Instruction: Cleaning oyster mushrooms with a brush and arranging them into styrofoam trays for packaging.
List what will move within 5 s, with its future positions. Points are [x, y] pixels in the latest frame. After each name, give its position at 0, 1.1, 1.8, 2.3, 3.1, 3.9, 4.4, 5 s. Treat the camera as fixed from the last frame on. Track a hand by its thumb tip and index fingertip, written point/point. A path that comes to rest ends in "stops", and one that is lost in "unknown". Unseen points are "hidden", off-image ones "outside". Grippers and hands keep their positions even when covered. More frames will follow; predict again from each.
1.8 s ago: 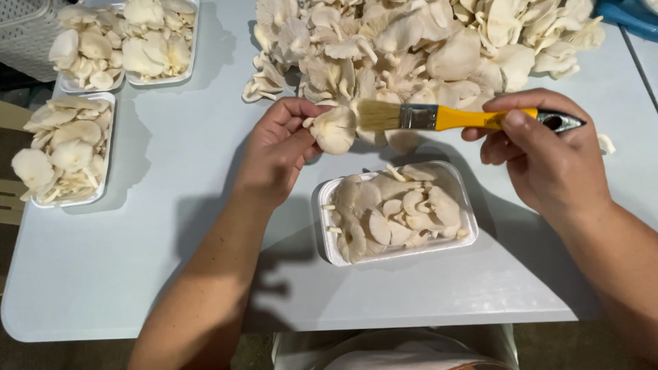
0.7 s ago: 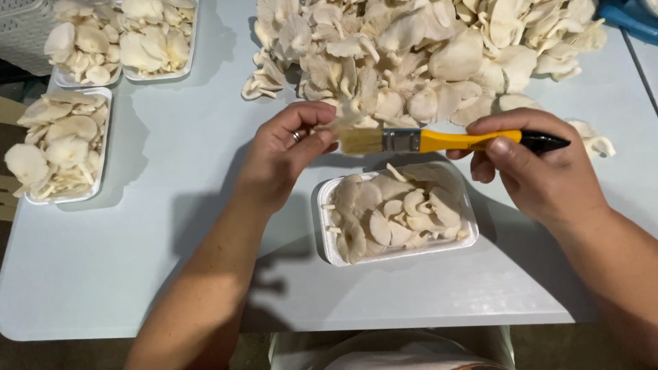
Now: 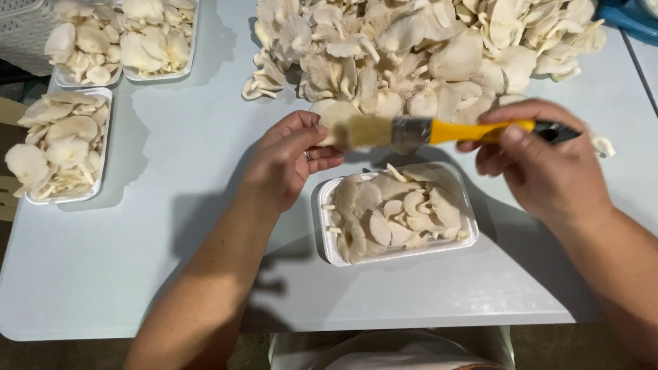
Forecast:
yellow-handled paintbrush: [456, 132] [444, 144] [503, 85] [503, 85] [493, 90] [479, 108] [433, 149] [453, 121]
small oyster mushroom: [339, 125] [362, 135] [425, 175] [423, 175] [420, 176] [420, 176] hidden hidden
round oyster mushroom: hidden [288, 139] [288, 139] [288, 139] [288, 139] [302, 116] [356, 139] [335, 132]
left hand: [324, 133]/[319, 133] [338, 140]/[357, 131] [416, 182]/[432, 167] [441, 204]/[436, 208] [273, 129]/[283, 115] [293, 131]/[302, 95] [348, 169]/[361, 125] [327, 146]/[336, 106]
right hand: [505, 134]/[485, 123] [490, 145]/[468, 132] [545, 77]/[527, 77] [542, 74]/[527, 77] [529, 80]/[516, 83] [519, 99]/[502, 98] [482, 157]/[458, 141] [493, 122]/[475, 111]

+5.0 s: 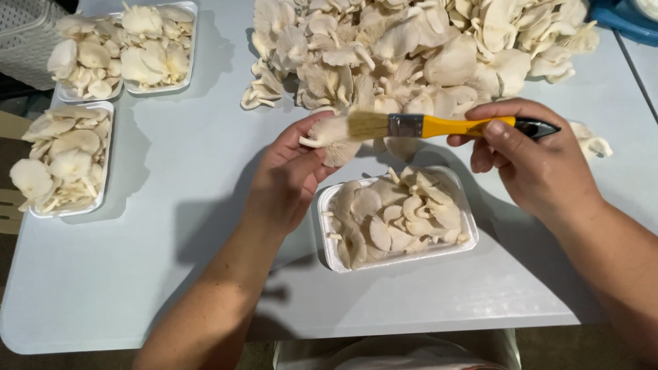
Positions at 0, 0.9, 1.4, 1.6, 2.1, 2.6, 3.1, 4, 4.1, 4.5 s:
yellow-handled paintbrush: [448, 126] [441, 138] [448, 127] [437, 145] [436, 152] [459, 120] [441, 150] [476, 110] [478, 104] [472, 109]
round oyster mushroom: [333, 140] [330, 133] [330, 134] [342, 147] [338, 151] [338, 141] [336, 139] [367, 170] [380, 181] [443, 218]
left hand: [325, 154]/[333, 114] [304, 131]/[321, 107] [310, 138]/[320, 112] [321, 142]/[334, 117] [331, 147]/[346, 130] [296, 121]/[329, 125] [314, 133]/[321, 155] [354, 169]/[377, 173] [373, 188]/[396, 180] [433, 227]/[443, 196]
right hand: [488, 127]/[470, 116] [481, 140]/[462, 126] [482, 127]/[468, 117] [473, 140]/[455, 134] [480, 146]/[458, 140] [506, 125]/[484, 113] [484, 148]/[463, 135] [525, 113]/[502, 101] [531, 104]/[506, 94] [515, 105]/[496, 96]

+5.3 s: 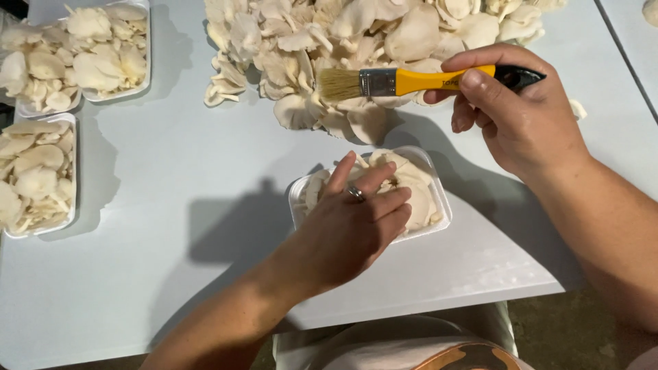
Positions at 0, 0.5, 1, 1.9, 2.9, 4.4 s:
yellow-handled paintbrush: [424, 81] [430, 73] [431, 77] [427, 85] [421, 90] [389, 130]
oyster mushroom with thin stem: hidden hidden hidden hidden [212, 75] [304, 116]
left hand: [397, 222]/[403, 212] [375, 209]/[386, 199] [192, 97]/[191, 81] [271, 92]/[287, 82] [201, 85]/[179, 74] [282, 117]/[290, 102]
right hand: [463, 74]/[448, 68] [471, 65]/[455, 60] [467, 65]/[452, 62] [462, 71]/[448, 71] [458, 81]/[442, 75] [430, 133]/[410, 120]

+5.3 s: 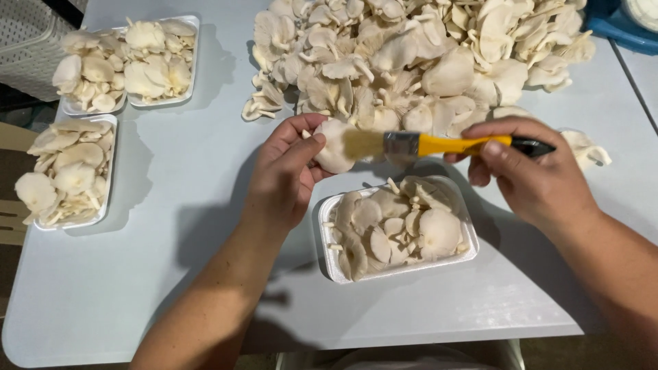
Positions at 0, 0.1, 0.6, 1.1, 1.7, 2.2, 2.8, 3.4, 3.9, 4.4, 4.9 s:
yellow-handled paintbrush: [444, 145] [453, 131] [431, 171] [449, 134] [449, 132] [436, 151] [438, 148] [446, 138] [453, 133] [464, 122] [464, 122]
oyster mushroom with thin stem: [335, 145] [335, 145] [352, 164] [352, 164] [350, 167] [344, 154] [338, 151] [343, 153] [339, 149] [387, 176] [390, 210]
left hand: [320, 138]/[323, 124] [319, 138]/[322, 122] [333, 147]/[341, 125] [332, 148]/[337, 135] [344, 165]/[342, 138] [331, 154]/[339, 139] [330, 163]/[340, 111] [325, 166]/[345, 114] [332, 165]/[345, 120] [370, 179]/[394, 158] [361, 222]/[405, 208]
right hand: [487, 152]/[467, 137] [492, 137]/[474, 125] [475, 171]/[455, 160] [490, 136]/[471, 126] [487, 133]/[469, 123] [476, 149]/[456, 144] [475, 151]/[459, 138] [485, 146]/[467, 132] [497, 141]/[477, 129] [507, 123]/[488, 112] [506, 122]/[487, 113]

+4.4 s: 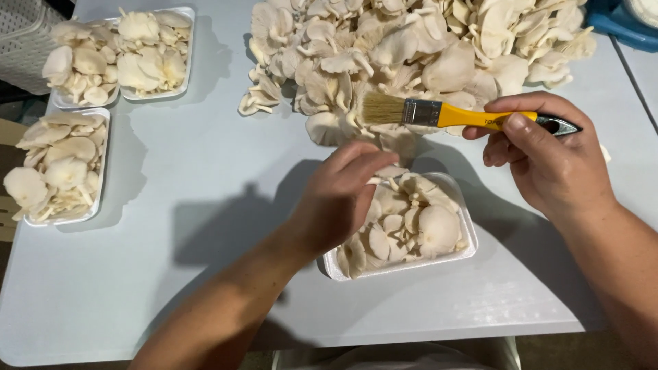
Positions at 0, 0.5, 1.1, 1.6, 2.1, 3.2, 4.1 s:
yellow-handled paintbrush: [465, 118] [465, 118] [465, 117] [476, 107] [517, 86] [508, 118] [507, 108]
oyster mushroom with thin stem: [387, 173] [389, 207] stops
left hand: [369, 175]/[394, 154] [360, 220]/[404, 205] [381, 216]/[390, 199] [362, 173]/[372, 172] [313, 130]/[321, 120] [407, 118]/[407, 132] [446, 101]/[422, 109]
right hand: [509, 119]/[489, 108] [508, 118]/[489, 109] [509, 116]/[492, 107] [519, 107]/[502, 99] [556, 80]/[545, 87] [532, 89]/[526, 109] [532, 81]/[529, 98]

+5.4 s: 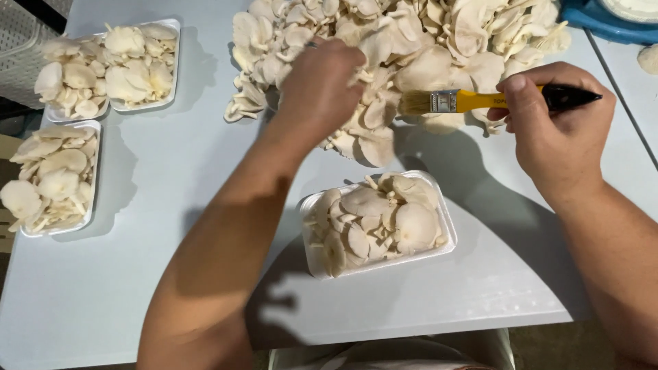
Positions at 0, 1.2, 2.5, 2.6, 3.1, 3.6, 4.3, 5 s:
yellow-handled paintbrush: [483, 100] [433, 118] [406, 162] [412, 151] [409, 161] [427, 148] [435, 125] [415, 159]
flat-capped oyster mushroom: [361, 75] [318, 162] [315, 151] [302, 143] [323, 152] [324, 145] [329, 146] [324, 139]
left hand: [355, 79]/[362, 75] [303, 149]/[309, 140] [293, 150]/[289, 135] [282, 143]/[277, 128] [301, 153]/[299, 148] [303, 160]/[304, 140] [314, 160]/[319, 137] [304, 148]/[310, 134]
right hand: [512, 74]/[507, 94] [483, 119]/[457, 112] [448, 157]/[428, 150] [450, 147]/[433, 141] [450, 151]/[430, 148] [473, 127]/[449, 132] [485, 118]/[458, 119] [460, 147]/[438, 144]

